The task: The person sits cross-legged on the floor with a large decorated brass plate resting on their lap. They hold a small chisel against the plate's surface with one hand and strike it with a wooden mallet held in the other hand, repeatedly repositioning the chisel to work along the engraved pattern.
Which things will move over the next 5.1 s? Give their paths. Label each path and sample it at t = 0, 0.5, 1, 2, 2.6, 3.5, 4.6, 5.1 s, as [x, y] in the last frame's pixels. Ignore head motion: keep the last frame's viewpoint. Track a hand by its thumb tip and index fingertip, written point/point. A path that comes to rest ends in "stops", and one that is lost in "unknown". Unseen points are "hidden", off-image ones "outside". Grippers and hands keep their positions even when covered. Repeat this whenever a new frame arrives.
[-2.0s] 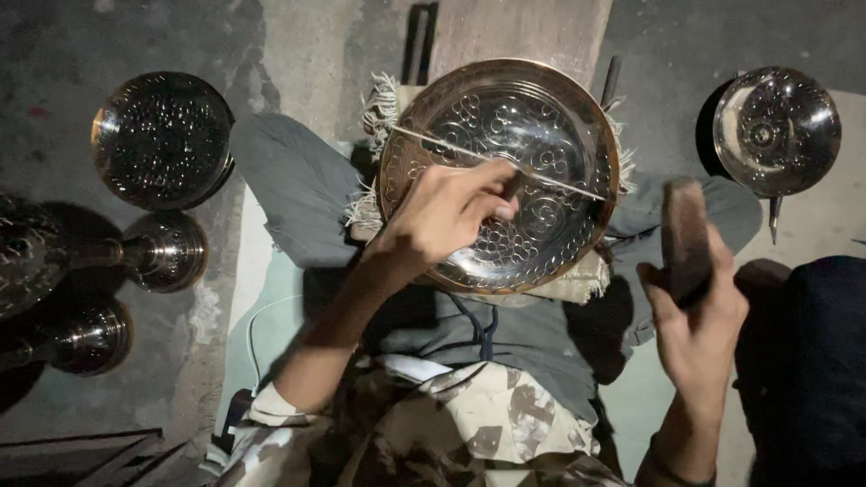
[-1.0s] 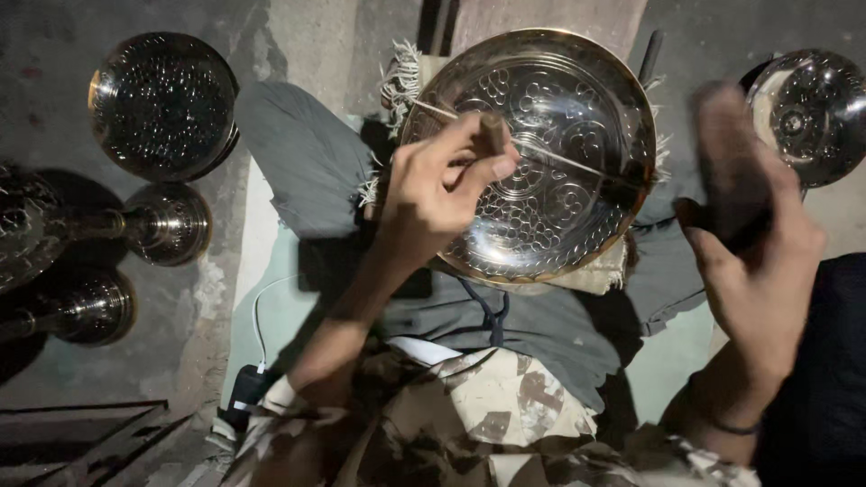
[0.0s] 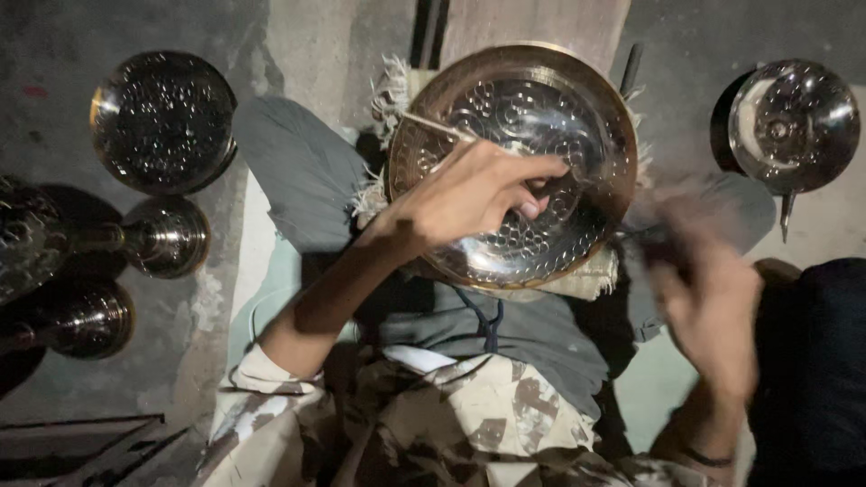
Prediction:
small metal chisel: [548, 184] [551, 196] [544, 198] [521, 189] [478, 189] [517, 180] [506, 181] [531, 183]
wooden mallet: [673, 241] [688, 243] [765, 211] [606, 192] [544, 111] [551, 147] [527, 114] [645, 122]
left hand: [502, 194]/[558, 162] [521, 204]/[567, 180] [504, 201]/[556, 178] [507, 203]/[530, 175] [481, 206]/[479, 203] [498, 196]/[507, 188] [494, 200]/[499, 173] [517, 203]/[523, 175]
right hand: [664, 252]/[740, 190] [651, 267]/[723, 202] [677, 251]/[750, 185] [653, 235]/[663, 157] [604, 165]/[557, 107] [641, 190]/[599, 101] [602, 152]/[539, 83] [647, 201]/[629, 119]

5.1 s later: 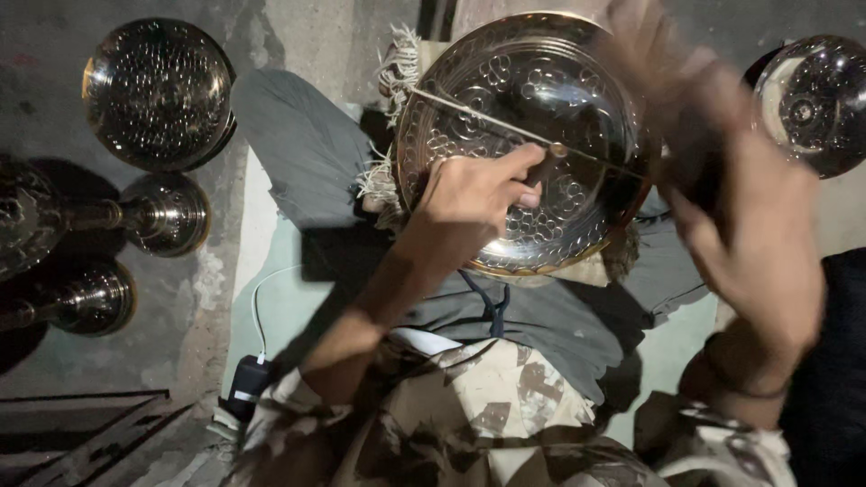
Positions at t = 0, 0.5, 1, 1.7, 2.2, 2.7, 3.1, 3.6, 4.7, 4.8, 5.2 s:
small metal chisel: [544, 165] [562, 190] [577, 218] [403, 31] [426, 48] [455, 93] [579, 166] [593, 178] [578, 221] [581, 218] [575, 185]
wooden mallet: [670, 101] [643, 221] [674, 257] [682, 150] [722, 111] [803, 131] [701, 219] [800, 228] [645, 255] [636, 253] [642, 200]
left hand: [528, 186]/[536, 157] [548, 187]/[577, 180] [553, 216]/[599, 198] [400, 68]/[419, 19] [408, 74]/[431, 22] [455, 115]/[495, 78] [557, 173]/[605, 148] [542, 161]/[608, 151] [534, 193]/[606, 205] [543, 198]/[606, 195] [519, 182]/[583, 162]
right hand: [665, 186]/[653, 98] [661, 270]/[698, 193] [634, 296]/[704, 234] [620, 206]/[665, 184] [656, 181]/[708, 163] [693, 183]/[758, 156] [635, 246]/[662, 237] [665, 280]/[723, 240] [603, 304]/[643, 288] [606, 308]/[654, 261] [643, 279]/[676, 206]

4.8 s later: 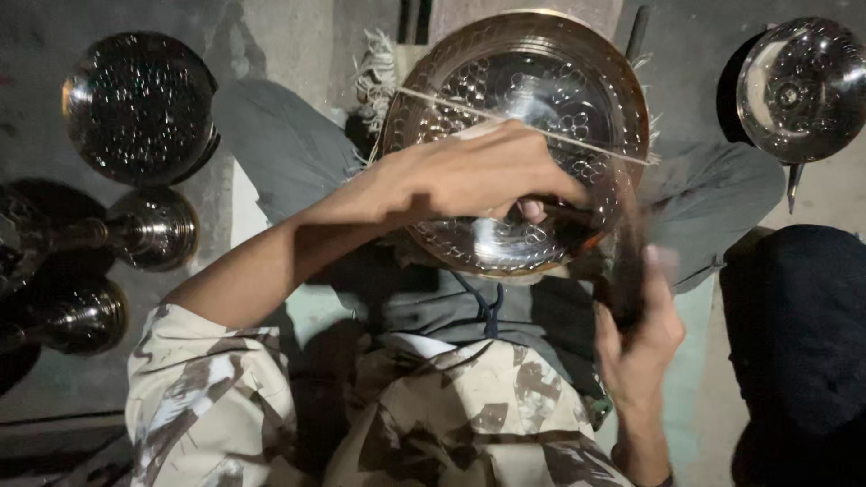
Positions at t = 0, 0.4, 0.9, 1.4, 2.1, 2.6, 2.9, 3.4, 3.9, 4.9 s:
small metal chisel: [571, 214] [563, 181] [526, 153] [514, 144] [536, 159] [573, 178] [574, 210] [574, 210] [573, 198] [565, 212]
wooden mallet: [628, 246] [631, 193] [594, 137] [570, 81] [773, 149] [764, 251] [628, 253] [639, 258] [666, 271] [615, 263]
left hand: [532, 195]/[594, 190] [507, 181]/[570, 158] [513, 168]/[523, 146] [507, 158]/[506, 142] [528, 172]/[553, 143] [527, 171]/[586, 159] [555, 201]/[607, 194] [518, 191]/[590, 187] [528, 190]/[593, 179] [524, 200]/[592, 199]
right hand: [601, 303]/[646, 253] [636, 272]/[665, 198] [648, 215]/[633, 117] [628, 167]/[613, 46] [671, 247]/[810, 188] [646, 284]/[720, 236] [591, 321]/[657, 265] [596, 318]/[670, 277] [601, 312]/[693, 284] [587, 320]/[647, 272]

